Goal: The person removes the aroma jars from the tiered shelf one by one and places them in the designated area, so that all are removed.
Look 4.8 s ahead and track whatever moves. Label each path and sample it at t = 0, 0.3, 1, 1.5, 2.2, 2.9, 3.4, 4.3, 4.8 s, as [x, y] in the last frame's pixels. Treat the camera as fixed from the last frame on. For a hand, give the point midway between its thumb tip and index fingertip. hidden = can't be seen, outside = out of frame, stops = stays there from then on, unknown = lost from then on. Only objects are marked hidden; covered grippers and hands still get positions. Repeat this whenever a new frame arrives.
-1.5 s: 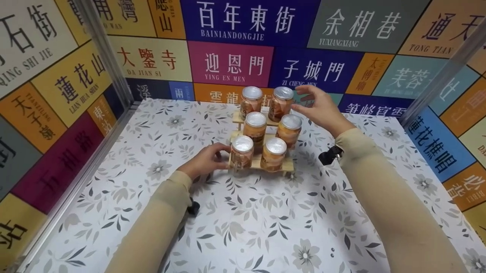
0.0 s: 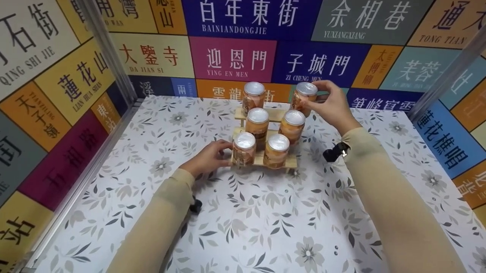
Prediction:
orange can with silver lid: [304, 99] [314, 103] [318, 128] [319, 133] stops
orange can with silver lid: [254, 97] [254, 97] [254, 97] [254, 97] [254, 97] [254, 97] [254, 97] [255, 97] [269, 90]
right hand: [310, 90] [321, 95] [325, 118] [327, 125] [327, 121] [295, 92] [271, 90] [258, 89] [273, 83]

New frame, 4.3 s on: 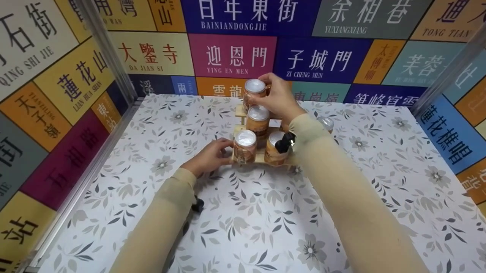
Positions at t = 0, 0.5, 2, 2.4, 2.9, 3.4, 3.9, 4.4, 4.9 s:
orange can with silver lid: [255, 94] [270, 88] [355, 117] [351, 130] [344, 135] [348, 132] stops
right hand: [259, 87] [273, 79] [360, 106] [357, 121] [351, 126] [351, 122] [331, 117] [305, 116] [300, 116]

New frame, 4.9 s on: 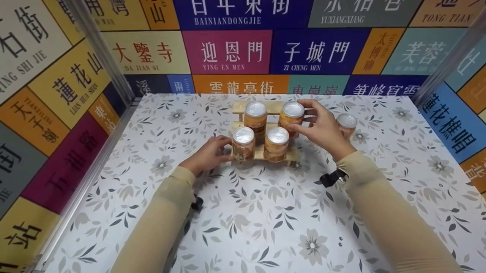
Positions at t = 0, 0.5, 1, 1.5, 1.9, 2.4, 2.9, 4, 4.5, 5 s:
orange can with silver lid: [291, 118] [305, 121] [320, 130] [319, 143] stops
orange can with silver lid: [255, 118] [255, 118] [255, 118] [255, 118] [255, 118] [255, 118] [255, 118] [256, 117] [261, 110] [290, 105]
right hand: [298, 110] [311, 112] [327, 122] [328, 135] [328, 137] [317, 125] [286, 113] [258, 110] [266, 102] [296, 96]

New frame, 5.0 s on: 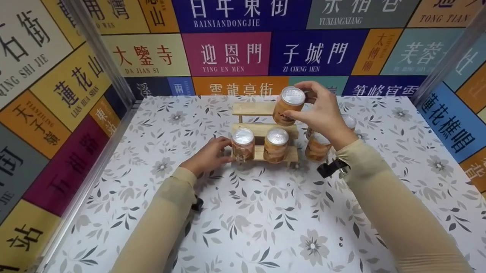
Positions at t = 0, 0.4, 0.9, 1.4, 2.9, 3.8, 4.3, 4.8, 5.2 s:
orange can with silver lid: [289, 106] [319, 115] [347, 126] [355, 142] [351, 146] stops
orange can with silver lid: [276, 145] [276, 145] [276, 145] [276, 145] [276, 145] [277, 146] [302, 153] [317, 162] [320, 166]
right hand: [295, 97] [325, 106] [354, 116] [362, 131] [306, 137] [283, 138] [307, 146] [323, 154] [326, 159]

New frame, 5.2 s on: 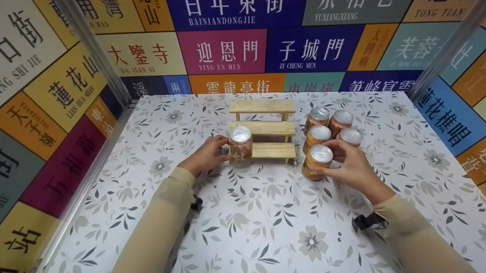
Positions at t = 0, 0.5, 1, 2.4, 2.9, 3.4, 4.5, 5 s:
orange can with silver lid: [241, 143] [241, 143] [241, 143] [241, 142] [244, 145] [253, 149] [299, 142] [327, 142]
right hand: [323, 155] [324, 154] [302, 141] [246, 134] [249, 138] [259, 141] [306, 132] [336, 132]

